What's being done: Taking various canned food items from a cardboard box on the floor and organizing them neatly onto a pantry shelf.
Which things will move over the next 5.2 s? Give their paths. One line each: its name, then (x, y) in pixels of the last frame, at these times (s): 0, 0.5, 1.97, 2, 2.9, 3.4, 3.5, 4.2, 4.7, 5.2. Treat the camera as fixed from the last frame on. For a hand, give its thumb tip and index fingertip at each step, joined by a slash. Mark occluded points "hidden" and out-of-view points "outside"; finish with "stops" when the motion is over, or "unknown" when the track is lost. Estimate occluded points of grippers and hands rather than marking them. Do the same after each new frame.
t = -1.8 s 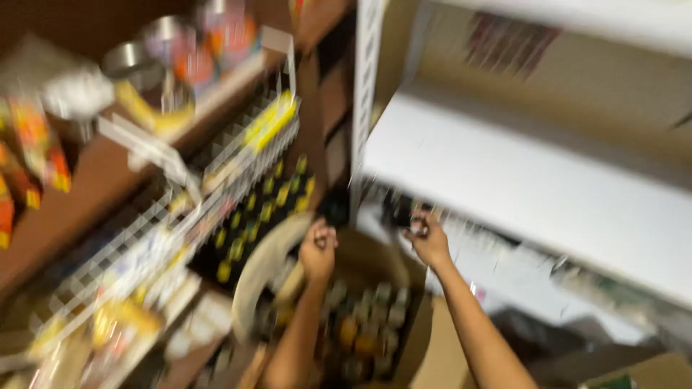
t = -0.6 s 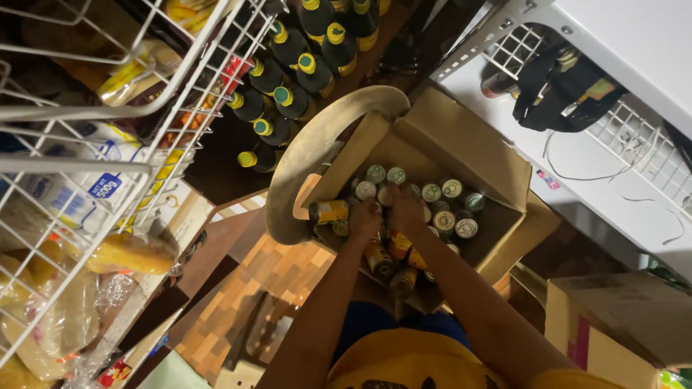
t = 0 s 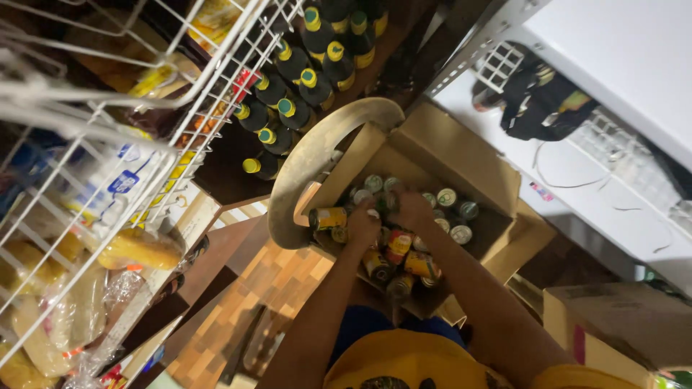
green Fresca tuna can: (389, 203) (482, 201) hidden hidden hidden hidden hidden hidden hidden hidden
left hand: (375, 214)/(373, 200) (471, 206)/(459, 163) unknown
right hand: (392, 216)/(395, 189) (487, 182)/(494, 147) unknown

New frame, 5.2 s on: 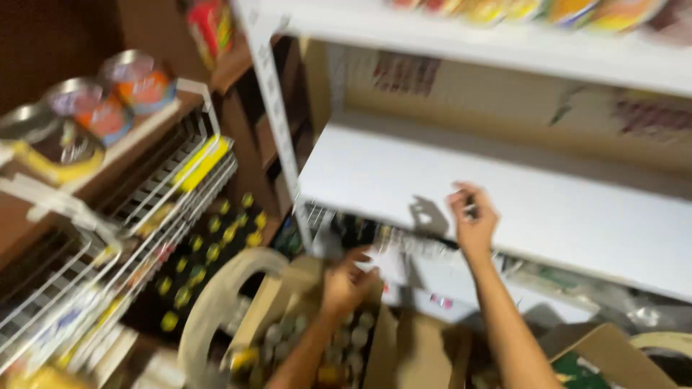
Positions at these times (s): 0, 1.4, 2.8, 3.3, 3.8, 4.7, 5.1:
yellow Wow Ulam can: hidden (312, 311) (329, 281) (374, 250) (511, 107) outside outside
left hand: (376, 269)/(368, 256) (319, 350)/(298, 328) (319, 290)/(328, 310) (381, 265)/(382, 244) (501, 152)/(506, 125) (508, 42)/(500, 5) (506, 34)/(490, 17)
right hand: (455, 196)/(459, 186) (318, 329)/(317, 309) (343, 264)/(322, 271) (396, 252)/(385, 236) (511, 135)/(513, 108) (526, 30)/outside (527, 14)/outside

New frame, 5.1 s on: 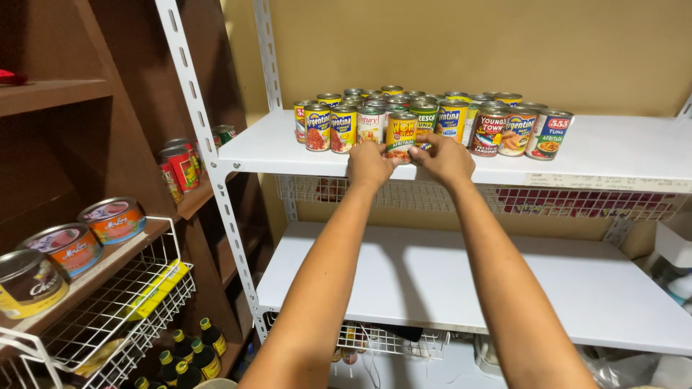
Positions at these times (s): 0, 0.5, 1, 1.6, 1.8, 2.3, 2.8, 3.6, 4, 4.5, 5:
white Century tuna can: hidden hidden hidden hidden hidden hidden hidden hidden hidden outside (306, 379)
left hand: (401, 163)/(390, 153) (399, 153)/(382, 155) (405, 151)/(380, 153) (396, 149)/(387, 160) (395, 148)/(383, 158) (351, 177)/(359, 172) outside outside outside outside outside/(305, 375)
right hand: (410, 151)/(420, 142) (404, 154)/(420, 156) (409, 153)/(425, 152) (406, 153)/(424, 154) (406, 151)/(425, 159) (429, 174)/(438, 168) outside/(343, 379) outside outside outside (324, 376)/(318, 369)

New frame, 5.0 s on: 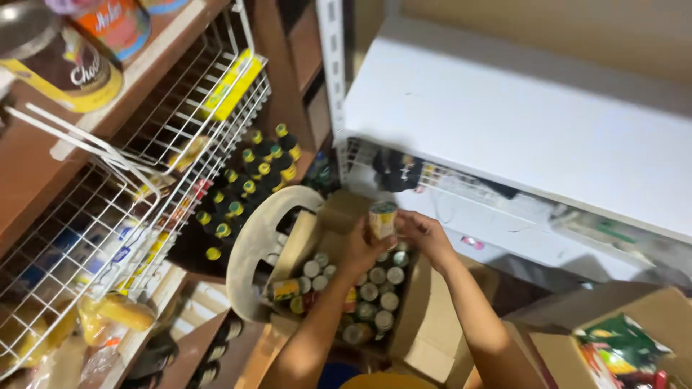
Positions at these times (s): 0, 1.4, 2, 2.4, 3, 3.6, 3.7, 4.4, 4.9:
white Century tuna can: (383, 220) outside outside outside outside outside outside outside outside
left hand: (393, 237)/(380, 215) (613, 65)/(617, 9) outside outside outside outside outside outside outside
right hand: (405, 224)/(397, 214) (677, 76)/outside outside outside outside outside outside outside outside

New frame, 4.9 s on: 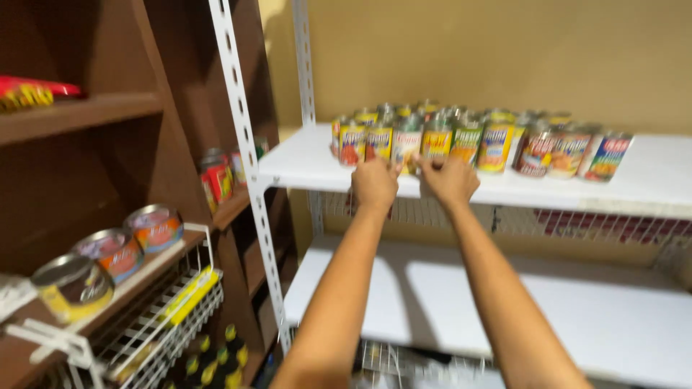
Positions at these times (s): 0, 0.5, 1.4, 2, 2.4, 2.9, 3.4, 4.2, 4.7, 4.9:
white Century tuna can: (407, 146) hidden hidden hidden hidden hidden (422, 143) stops
green Young's Town sardines can: hidden hidden outside outside outside (340, 367) (421, 299) (449, 167) (446, 160) (448, 158)
left hand: (400, 166)/(390, 169) (325, 330)/(328, 325) outside outside outside outside/(332, 361) (418, 328)/(420, 290) (450, 194)/(442, 168) (445, 177)/(437, 158) (448, 171)/(436, 160)
right hand: (415, 157)/(431, 168) (375, 321)/(374, 312) outside outside outside (356, 378)/(355, 350) (432, 311)/(429, 294) (457, 175)/(458, 160) (451, 171)/(458, 153) (451, 171)/(460, 154)

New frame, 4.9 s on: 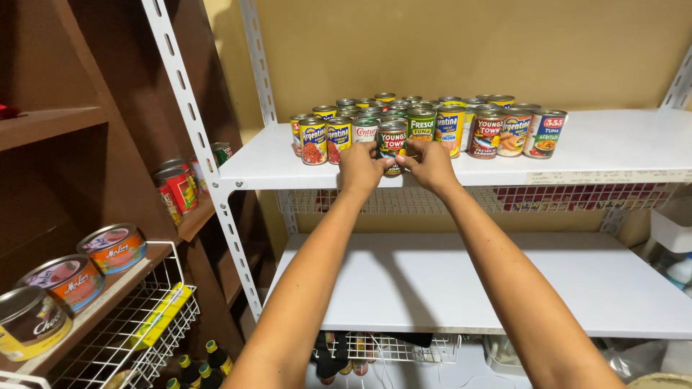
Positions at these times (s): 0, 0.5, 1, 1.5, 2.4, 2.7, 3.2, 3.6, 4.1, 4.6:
left hand: (393, 160)/(381, 150) (393, 162)/(377, 157) (394, 155)/(378, 153) (394, 151)/(381, 151) (284, 350)/(279, 336) outside outside outside outside outside
right hand: (397, 159)/(404, 143) (399, 159)/(408, 145) (400, 154)/(408, 141) (399, 149)/(412, 138) (286, 338)/(289, 320) outside/(263, 384) outside outside outside outside

